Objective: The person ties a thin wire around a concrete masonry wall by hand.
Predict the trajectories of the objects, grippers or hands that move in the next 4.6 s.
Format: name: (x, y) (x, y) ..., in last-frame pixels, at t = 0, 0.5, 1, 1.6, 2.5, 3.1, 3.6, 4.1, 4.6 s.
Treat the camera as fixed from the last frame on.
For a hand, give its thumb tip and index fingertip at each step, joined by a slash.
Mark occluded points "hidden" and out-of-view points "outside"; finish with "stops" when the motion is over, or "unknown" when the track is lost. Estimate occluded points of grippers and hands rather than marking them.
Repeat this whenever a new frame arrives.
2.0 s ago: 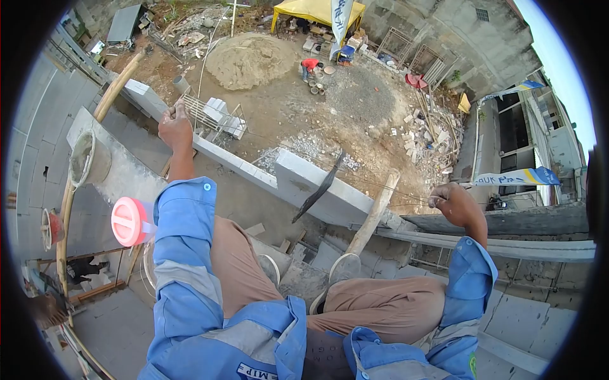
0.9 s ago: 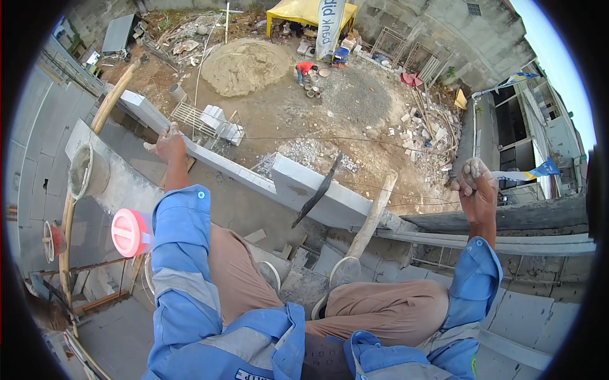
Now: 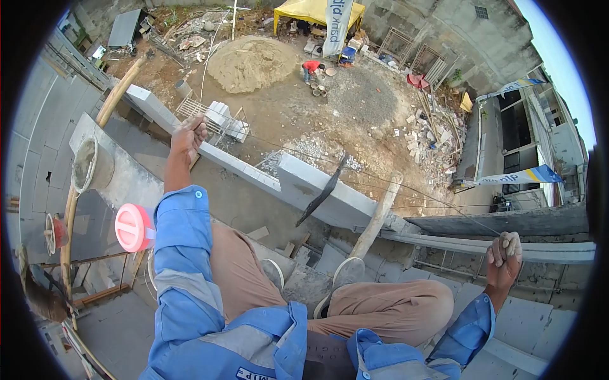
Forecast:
thin tie wire: (357, 171) (369, 197) (364, 204) (364, 211) (425, 205) (401, 210) (379, 188) (365, 197) (407, 196)
left hand: (198, 114)/(198, 116) (204, 109)/(204, 112) (207, 109)/(207, 110) (207, 114)/(208, 113) (203, 110)/(208, 107) (189, 111)/(191, 111) (175, 116)/(180, 117) (181, 122)/(191, 126) (393, 210)/(396, 186)
right hand: (507, 243)/(499, 247) (524, 286)/(516, 285) (493, 300)/(494, 303) (514, 308)/(512, 308) (565, 288)/(557, 293) (554, 308)/(547, 309) (550, 271)/(546, 268) (543, 257)/(535, 255) (448, 186)/(449, 185)

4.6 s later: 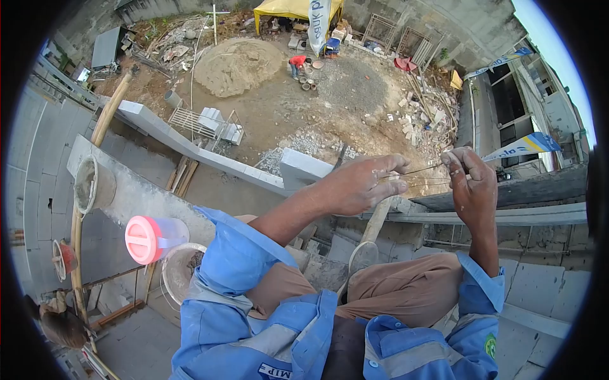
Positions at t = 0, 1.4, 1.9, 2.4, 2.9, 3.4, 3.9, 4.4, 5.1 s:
thin tie wire: (414, 172) (407, 160) (397, 170) (314, 154) (258, 188) (261, 203) (245, 216) (284, 218) (328, 166)
bundle of black tie wires: (341, 157) (341, 157) (341, 157) (341, 157) (341, 157) (343, 171) (334, 175) (348, 167) (356, 192)
left hand: (402, 187)/(402, 164) (388, 172)/(383, 174) (392, 175)/(385, 177) (326, 135)/(325, 136) (214, 187)/(213, 181) (227, 205)/(225, 202) (222, 220)/(220, 212) (226, 224)/(227, 218) (307, 145)/(311, 145)
right hand: (450, 159)/(451, 158) (452, 149)/(440, 148) (418, 167)/(413, 171) (375, 176)/(375, 179) (335, 176)/(338, 176) (333, 174)/(337, 176) (334, 171)/(336, 173) (333, 180)/(335, 181) (335, 217)/(335, 215)

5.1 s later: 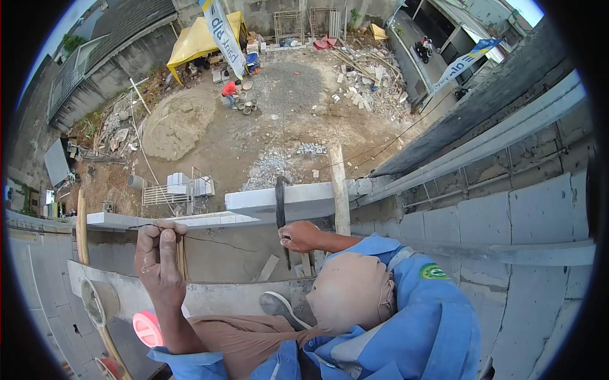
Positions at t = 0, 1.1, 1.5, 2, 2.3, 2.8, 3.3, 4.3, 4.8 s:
thin tie wire: (195, 237) (222, 246) (219, 250) (200, 232) (187, 231) (161, 224) (186, 182) (202, 182) (198, 188)
thin tie wire: hidden hidden (278, 166) (265, 157) (224, 162) (201, 194) (190, 180) (202, 182) (198, 188)
left hand: (166, 233)/(171, 229) (219, 227)/(222, 229) (214, 231)/(216, 232) (182, 180)/(190, 176) (168, 170)/(181, 168) (139, 180)/(153, 178) (184, 197)/(200, 201) (195, 199)/(201, 190) (190, 205)/(194, 198)
right hand: (285, 242)/(286, 240) (282, 212)/(284, 211) (282, 165)/(286, 166) (255, 230)/(258, 220) (276, 249)/(277, 237) (275, 254)/(276, 240) (179, 134)/(181, 130) (208, 159)/(211, 163) (208, 197)/(171, 161)

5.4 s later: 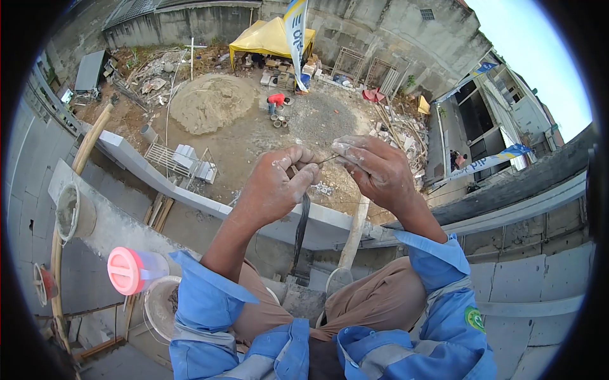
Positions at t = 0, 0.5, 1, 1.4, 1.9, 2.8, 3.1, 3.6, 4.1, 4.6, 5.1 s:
thin tie wire: (324, 161) (326, 170) (322, 169) (321, 167) (320, 170) (318, 167) (322, 161) (319, 162) (316, 159) (321, 157) (325, 145)
thin tie wire: (324, 161) (326, 170) (322, 169) (321, 167) (320, 170) (318, 167) (322, 161) (319, 162) (316, 159) (321, 157) (325, 141)
left hand: (312, 169)/(314, 163) (315, 174)/(314, 166) (307, 174)/(305, 169) (302, 172)/(303, 166) (303, 175)/(304, 169) (299, 172)/(300, 165) (298, 167)/(302, 160) (298, 169)/(301, 161) (295, 166)/(298, 158) (306, 168)/(305, 156) (301, 152)/(299, 153)
right hand: (346, 165)/(341, 151) (340, 168)/(340, 170) (348, 176)/(341, 158) (339, 166)/(346, 176) (344, 177)/(344, 168) (345, 175)/(345, 166) (348, 157)/(339, 167) (347, 164)/(345, 155) (339, 169)/(337, 170) (346, 169)/(345, 163) (365, 158)/(364, 150)

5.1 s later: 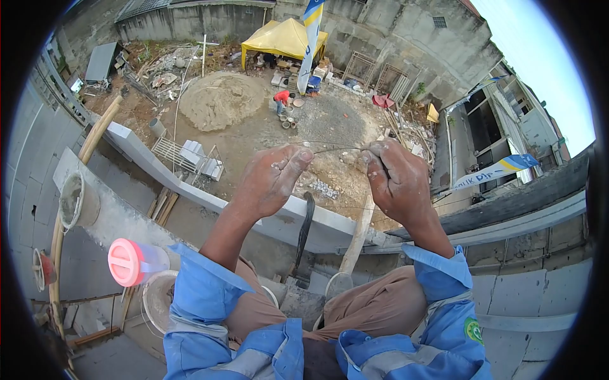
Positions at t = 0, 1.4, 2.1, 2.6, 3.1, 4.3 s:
thin tie wire: (333, 149) (299, 178) (302, 186) (293, 184) (286, 183) (321, 158)
thin tie wire: (333, 144) (299, 178) (302, 186) (293, 184) (286, 183) (321, 158)
left hand: (308, 154)/(306, 155) (269, 129)/(258, 121) (261, 125)/(256, 122) (239, 120)/(237, 118) (221, 119)/(220, 118) (224, 121)/(208, 113)
right hand: (372, 163)/(372, 156) (325, 196)/(326, 195) (334, 210)/(335, 211) (347, 220)/(345, 218) (361, 223)/(356, 229) (415, 173)/(411, 177)

